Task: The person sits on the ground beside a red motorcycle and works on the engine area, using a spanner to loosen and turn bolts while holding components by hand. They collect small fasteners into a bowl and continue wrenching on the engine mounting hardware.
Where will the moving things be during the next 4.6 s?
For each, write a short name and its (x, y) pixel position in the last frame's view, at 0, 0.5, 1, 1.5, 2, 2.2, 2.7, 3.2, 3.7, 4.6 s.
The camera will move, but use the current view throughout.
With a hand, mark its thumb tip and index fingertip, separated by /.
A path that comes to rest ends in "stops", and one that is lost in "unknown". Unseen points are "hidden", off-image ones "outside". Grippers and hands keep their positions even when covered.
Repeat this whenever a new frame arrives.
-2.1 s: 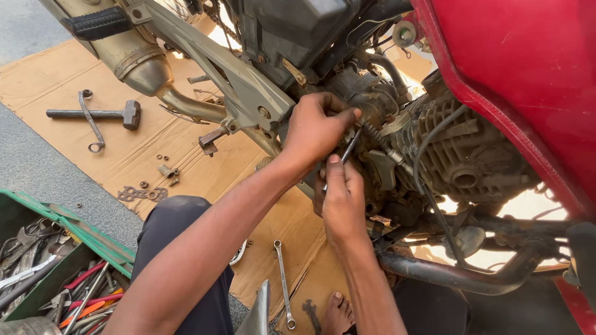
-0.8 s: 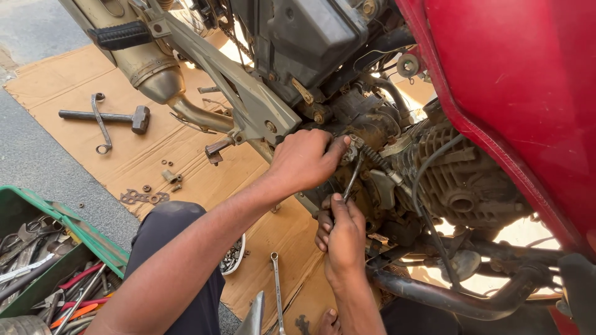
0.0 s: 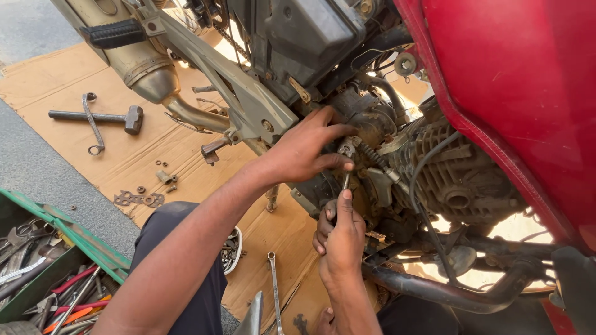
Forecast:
small steel spanner: (346, 186) (351, 183) (346, 182) (353, 173) (349, 182) (356, 184) (381, 185) (362, 185) (365, 177) (375, 181)
clutch cable with metal end bracket: (361, 147) (364, 144) (363, 156) (358, 138) (365, 138) (366, 136) (364, 140) (361, 140) (368, 134) (382, 134)
left hand: (351, 170)/(353, 131) (351, 165)/(351, 124) (348, 89)/(346, 89) (332, 139)/(332, 117) (345, 125)/(348, 105) (351, 124)/(354, 103) (358, 153)/(358, 120) (363, 133)/(360, 119) (355, 117)/(345, 108) (357, 114)/(365, 111)
right hand: (352, 192)/(332, 216) (357, 188)/(338, 213) (349, 191)/(333, 218) (357, 182)/(337, 204) (349, 192)/(330, 194) (354, 194)/(340, 200) (367, 185)/(359, 211) (338, 167)/(342, 167) (338, 157)/(350, 155) (350, 161)/(361, 157)

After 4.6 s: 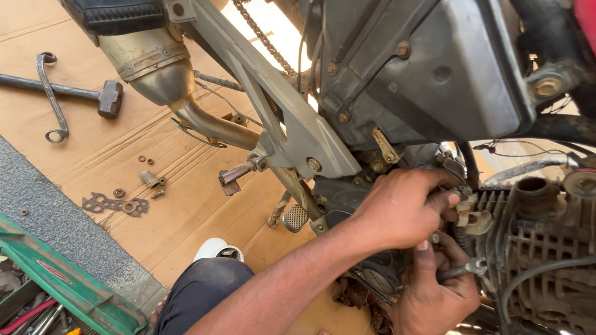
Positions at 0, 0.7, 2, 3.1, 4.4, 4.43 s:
small steel spanner: (454, 273) (442, 275) (444, 269) (445, 278) (453, 275) (455, 275)
clutch cable with metal end bracket: (463, 212) (450, 222) (454, 237) (423, 223) (435, 228) (436, 228)
left hand: (455, 199)/(458, 191) (441, 205)/(439, 190) (429, 236)/(442, 219) (415, 237)/(410, 213) (431, 239)/(427, 216) (431, 239)/(427, 215)
right hand: (423, 240)/(431, 233) (422, 243)/(433, 239) (427, 248)/(430, 245) (428, 267)/(431, 254) (422, 247)/(428, 251) (422, 247)/(428, 251)

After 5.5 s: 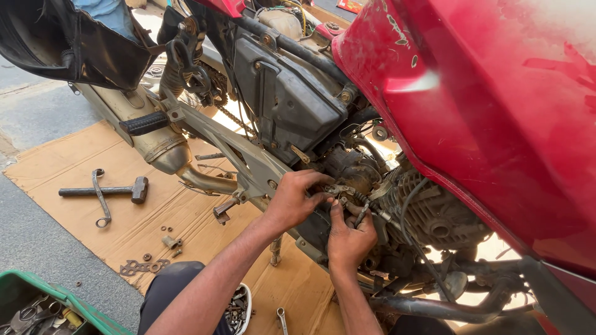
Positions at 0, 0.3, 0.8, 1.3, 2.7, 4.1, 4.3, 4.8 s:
left hand: (329, 199)/(330, 181) (326, 196)/(331, 183) (327, 192)/(331, 183) (328, 193)/(331, 180) (333, 193)/(332, 180) (334, 193)/(339, 185) (342, 192)/(342, 185) (333, 194)/(345, 186)

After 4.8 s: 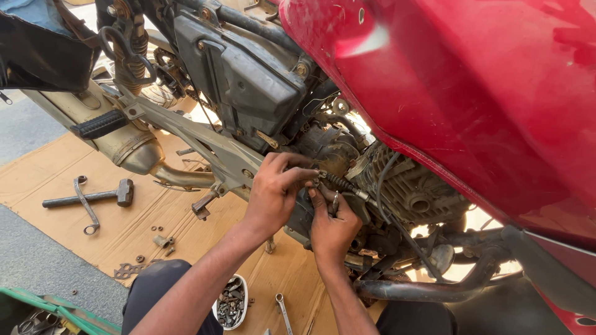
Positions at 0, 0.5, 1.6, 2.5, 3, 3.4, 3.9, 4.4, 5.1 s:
small steel spanner: (335, 205) (340, 200) (318, 202) (335, 200) (329, 196) (328, 198) (330, 192) (331, 188) (339, 203)
left hand: (302, 180)/(313, 170) (299, 188)/(316, 170) (295, 193)/(311, 161) (290, 209)/(312, 166) (297, 209)/(310, 167) (294, 217)/(319, 171) (288, 215)/(320, 173) (306, 195)/(324, 169) (320, 169)/(310, 172)
right hand: (311, 191)/(317, 182) (313, 188)/(323, 179) (315, 211)/(321, 194) (329, 206)/(331, 197) (325, 207)/(335, 190) (325, 210)/(333, 195) (335, 214)/(339, 197) (338, 213)/(338, 196) (335, 212)/(329, 208)

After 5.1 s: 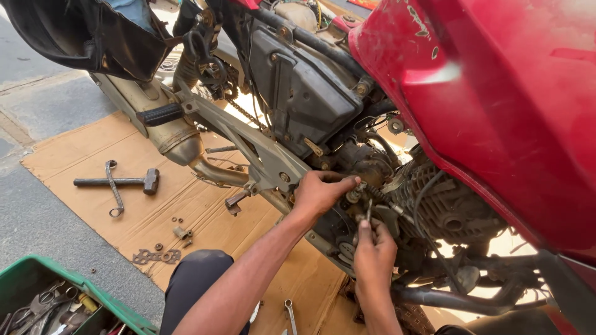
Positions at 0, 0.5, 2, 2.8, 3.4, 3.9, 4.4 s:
small steel spanner: (369, 214) (382, 203) (380, 207) (372, 211) (378, 209) (368, 205) (380, 204)
left hand: (357, 181)/(344, 182) (352, 178)/(349, 186) (356, 188)/(354, 184) (353, 191)/(350, 190) (356, 187)/(356, 186) (353, 188)/(353, 185) (351, 186)/(352, 181)
right hand: (364, 222)/(358, 219) (369, 188)/(362, 199) (361, 196)/(362, 189) (358, 198)/(363, 195) (359, 199)/(356, 192) (364, 195)/(375, 185) (364, 192)/(364, 187)

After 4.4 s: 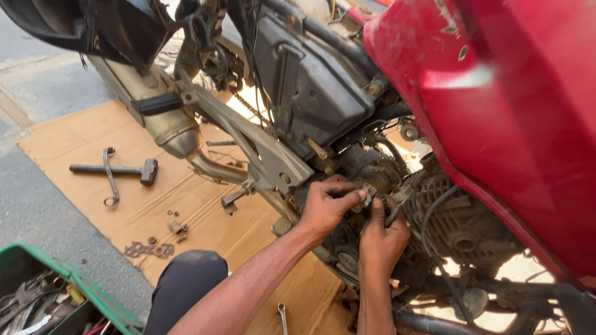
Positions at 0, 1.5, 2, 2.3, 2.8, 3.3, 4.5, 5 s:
small steel spanner: (392, 215) (389, 210) (392, 220) (358, 245) (424, 206) (386, 227) (390, 227) (435, 241)
clutch cable with metal end bracket: (373, 193) (364, 198) (368, 203) (367, 205) (361, 199) stops
left hand: (363, 194)/(364, 188) (363, 199)/(357, 201) (368, 196)/(361, 194) (361, 191)/(358, 189) (356, 173)/(359, 195) (343, 162)/(349, 186) (347, 170)/(339, 189) (348, 168)/(348, 189)
right hand: (376, 200)/(376, 195) (372, 197)/(372, 195) (383, 209)/(382, 200) (358, 240)/(356, 226) (410, 229)/(413, 216) (384, 241)/(389, 248) (386, 245)/(381, 250) (414, 256)/(400, 251)

